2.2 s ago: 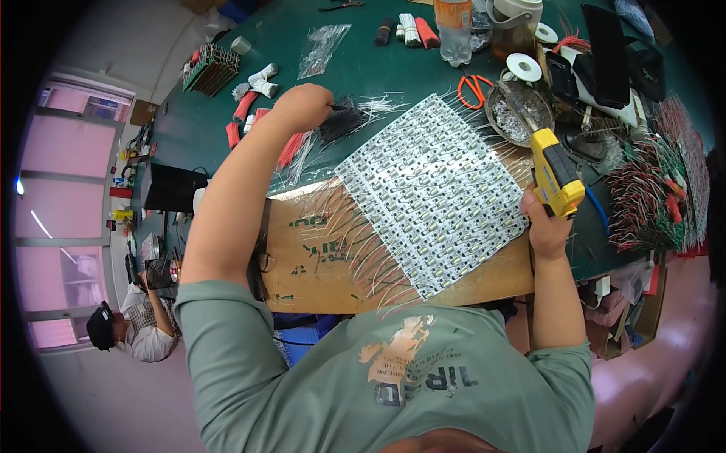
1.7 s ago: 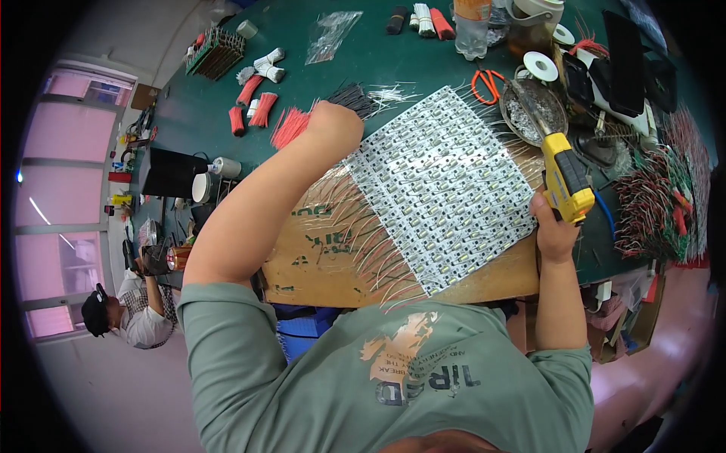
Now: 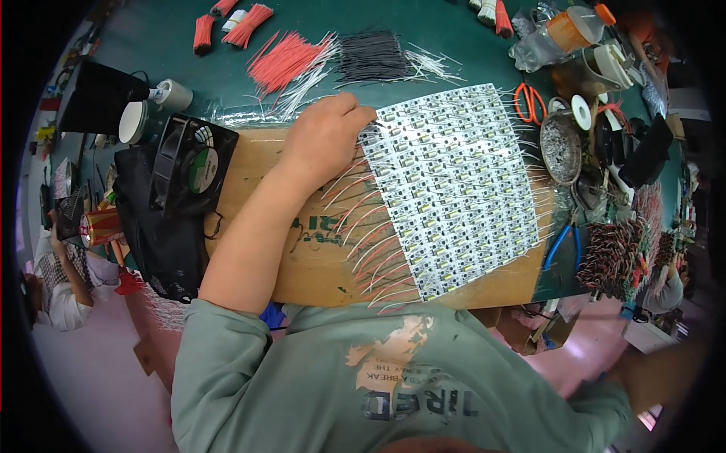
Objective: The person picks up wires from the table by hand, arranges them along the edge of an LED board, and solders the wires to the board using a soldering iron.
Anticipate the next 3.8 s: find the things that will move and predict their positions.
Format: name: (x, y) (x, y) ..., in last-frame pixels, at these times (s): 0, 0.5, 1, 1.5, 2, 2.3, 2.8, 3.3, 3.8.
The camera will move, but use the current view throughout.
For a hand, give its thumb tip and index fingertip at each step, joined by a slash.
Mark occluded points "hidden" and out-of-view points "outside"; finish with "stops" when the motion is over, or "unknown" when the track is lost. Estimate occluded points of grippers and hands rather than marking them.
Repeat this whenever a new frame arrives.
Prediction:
yellow soldering gun: hidden (473, 176) (467, 173) (469, 173) (493, 194) (468, 204) (463, 199) (477, 204) (480, 215)
small bunch of black wires: (375, 120) (386, 122) (387, 123) (386, 123) (387, 126) (390, 141) (389, 140) (390, 140) (390, 148)
left hand: (359, 126)/(371, 115) (362, 128)/(378, 118) (363, 134)/(379, 118) (362, 130)/(378, 117) (365, 130)/(380, 118) (369, 145)/(388, 133) (367, 144)/(387, 131) (366, 145)/(384, 132) (371, 147)/(387, 139)

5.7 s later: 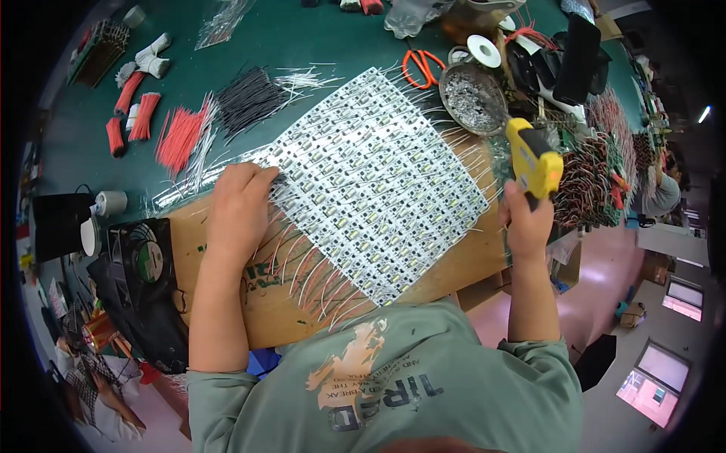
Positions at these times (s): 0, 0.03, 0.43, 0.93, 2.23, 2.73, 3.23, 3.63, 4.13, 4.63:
yellow soldering gun: (528, 149) (532, 155) (464, 185) (389, 214) (386, 210) (359, 210) (358, 207) stops
small bunch of black wires: (279, 178) (280, 181) (284, 178) (295, 188) hidden hidden hidden hidden hidden hidden
left hand: (265, 189)/(275, 171) (265, 189)/(275, 172) (271, 185)/(280, 169) (280, 194)/(288, 180) (268, 196)/(283, 182) (265, 188)/(271, 178) (257, 187)/(264, 176) (255, 187)/(262, 176) (247, 188)/(254, 175) (257, 193)/(264, 181)
right hand: (513, 190)/(519, 168) (506, 188)/(511, 170) (454, 248)/(445, 190) (388, 272)/(391, 263) (384, 269)/(385, 252) (363, 261)/(366, 233) (363, 258)/(360, 223) stops

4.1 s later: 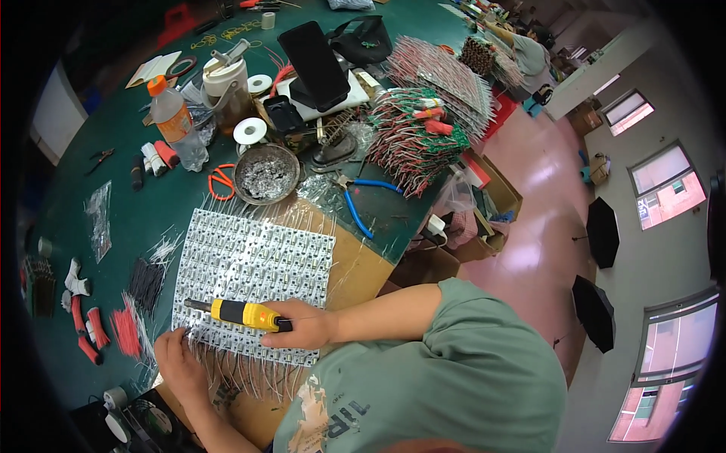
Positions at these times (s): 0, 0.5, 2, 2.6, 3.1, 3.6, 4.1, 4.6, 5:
yellow soldering gun: (235, 313) (237, 313) (245, 319) (283, 297) (281, 306) (265, 309) (274, 308) stops
small bunch of black wires: hidden hidden hidden (190, 335) (212, 332) (205, 327) (211, 329) stops
left hand: (181, 343)/(178, 333) (189, 343)/(187, 332) (191, 343)/(189, 334) (188, 344)/(184, 334) (207, 340)/(204, 330) (202, 336)/(198, 326) (208, 339)/(205, 328) stops
right hand: (265, 345)/(253, 321) (265, 346)/(253, 320) (279, 354)/(258, 326) (306, 339)/(308, 333) (308, 346)/(305, 338) (294, 347)/(298, 340) (301, 346)/(302, 339) stops

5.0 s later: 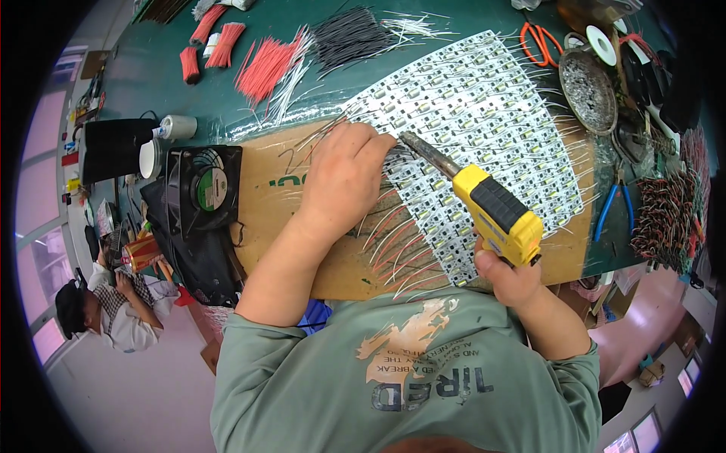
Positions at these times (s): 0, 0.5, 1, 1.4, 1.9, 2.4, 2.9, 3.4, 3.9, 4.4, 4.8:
yellow soldering gun: (484, 200) (499, 202) (504, 219) (499, 222) (497, 222) (515, 246) (508, 246) (505, 245) (523, 251) (519, 266) (511, 265)
small bunch of black wires: (395, 151) (400, 158) (406, 165) (406, 167) (406, 167) (404, 165) (416, 186) (416, 186) (416, 185) (425, 198) (423, 202)
right hand: (472, 260)/(477, 248) (482, 263)/(482, 241) (488, 278)/(489, 253) (484, 277)/(485, 254) (482, 279)/(483, 256) (489, 300)/(488, 285) (485, 295)/(488, 273) (484, 293)/(488, 267) (495, 297)/(495, 296) (491, 310)/(494, 300) (488, 311)/(494, 299)

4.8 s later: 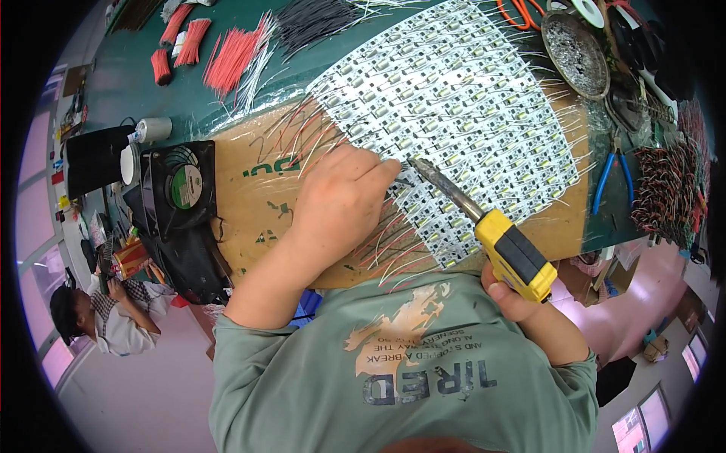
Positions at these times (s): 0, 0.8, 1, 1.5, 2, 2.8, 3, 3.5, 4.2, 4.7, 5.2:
yellow soldering gun: (504, 241) (507, 239) (519, 245) (522, 263) (518, 263) (519, 259) (522, 258) (523, 269) stops
small bunch of black wires: (400, 179) (402, 175) (402, 176) (410, 190) (414, 195) (415, 195) (416, 194) (419, 206) (425, 213) stops
left hand: (382, 180)/(396, 168) (381, 177)/(394, 166) (382, 177)/(395, 166) (388, 193)/(404, 178) (391, 202)/(409, 183) (393, 201)/(405, 185) (393, 201)/(405, 186) (394, 209)/(414, 192) (406, 220)/(415, 202) (402, 213)/(418, 199) (401, 215)/(415, 200)
right hand: (482, 292)/(487, 279) (482, 287)/(486, 275) (490, 292)/(491, 281) (495, 306)/(501, 298) (491, 306)/(498, 298) (493, 300)/(496, 289) (497, 301)/(498, 286) (496, 310)/(503, 300) (497, 313)/(507, 306) (492, 311)/(502, 304) (499, 312)/(506, 303)

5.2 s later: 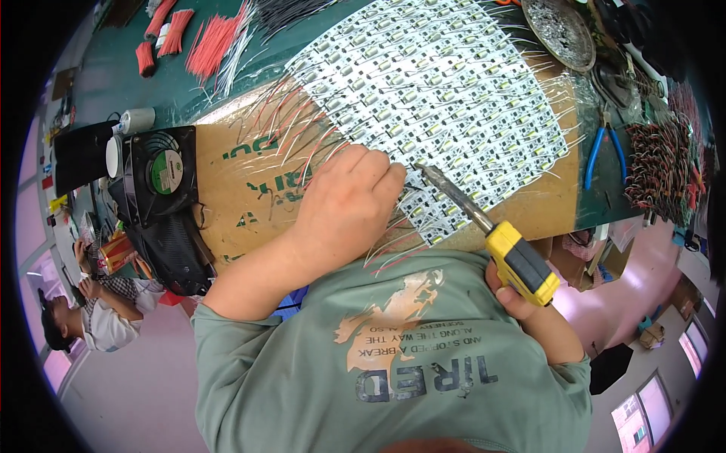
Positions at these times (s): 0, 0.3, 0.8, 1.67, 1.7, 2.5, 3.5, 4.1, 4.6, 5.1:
yellow soldering gun: (513, 250) (505, 247) (511, 249) (511, 262) (511, 262) (519, 261) (501, 244) (501, 180) (505, 174) (522, 173)
small bunch of black wires: (407, 185) (407, 184) (407, 184) (416, 202) (416, 202) (419, 199) hidden hidden hidden hidden
left hand: (383, 191)/(397, 174) (381, 188)/(399, 171) (382, 187)/(398, 172) (392, 203)/(411, 187) (392, 203)/(411, 187) (395, 200)/(412, 185) (388, 201)/(405, 182) (347, 161)/(358, 145) (340, 134)/(339, 137) (354, 138)/(360, 127)
right hand: (491, 293)/(499, 284) (485, 287)/(490, 277) (486, 291)/(491, 282) (488, 303)/(497, 296) (488, 303)/(497, 296) (493, 303)/(500, 297) (482, 286)/(494, 239) (490, 230)/(488, 199) (491, 225)/(487, 193) (506, 220)/(497, 189)

